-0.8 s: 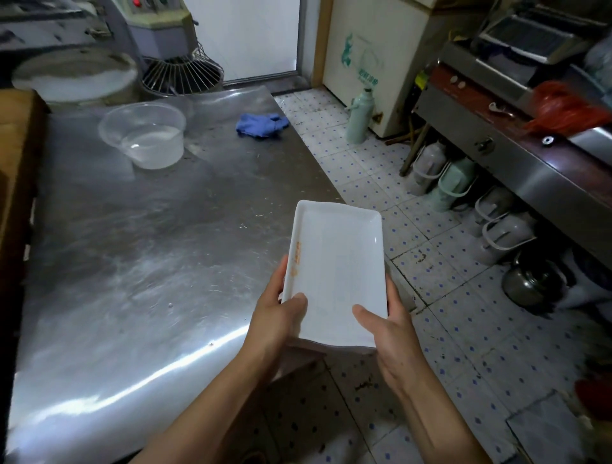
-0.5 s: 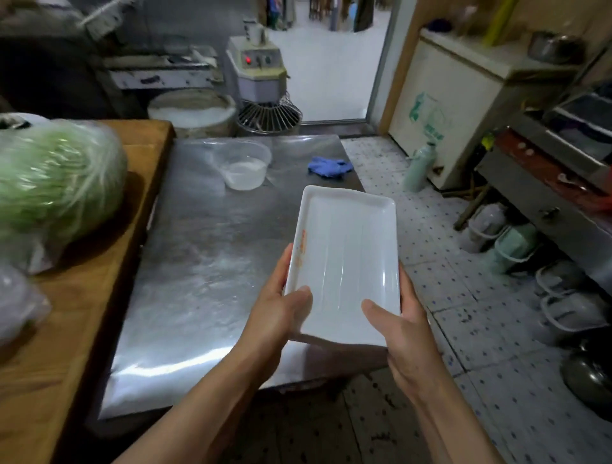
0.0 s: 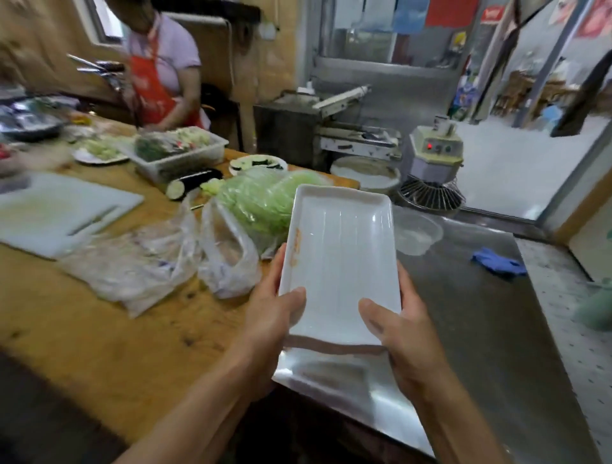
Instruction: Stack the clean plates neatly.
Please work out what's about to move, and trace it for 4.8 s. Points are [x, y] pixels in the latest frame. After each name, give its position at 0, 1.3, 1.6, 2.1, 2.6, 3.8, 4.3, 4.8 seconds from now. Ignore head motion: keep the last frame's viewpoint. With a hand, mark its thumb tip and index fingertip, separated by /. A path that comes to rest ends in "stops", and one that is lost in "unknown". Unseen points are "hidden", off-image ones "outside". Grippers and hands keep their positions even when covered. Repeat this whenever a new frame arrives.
stack of white rectangular plates with red edges: [339, 268] outside outside outside outside outside outside outside
left hand: [305, 293]/[305, 241] outside outside outside outside outside outside outside
right hand: [356, 301]/[375, 253] outside outside outside outside outside outside outside

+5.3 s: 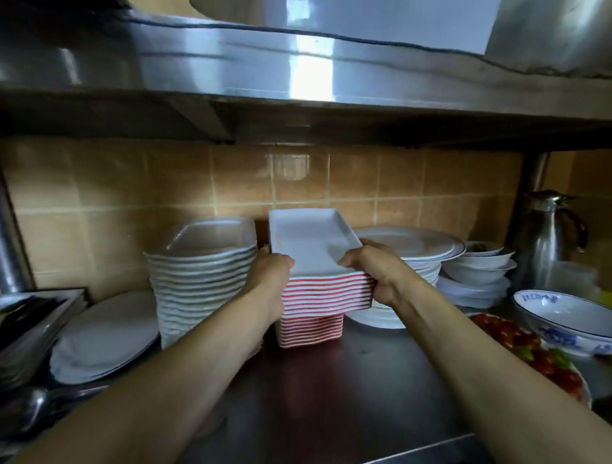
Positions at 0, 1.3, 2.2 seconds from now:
stack of white rectangular plates with red edges: [317, 260] [321, 258] [312, 247]
left hand: [292, 264]/[292, 247] [332, 251]/[309, 233] [301, 283]/[297, 240]
right hand: [342, 265]/[334, 249] [348, 295]/[337, 246] [330, 276]/[321, 234]

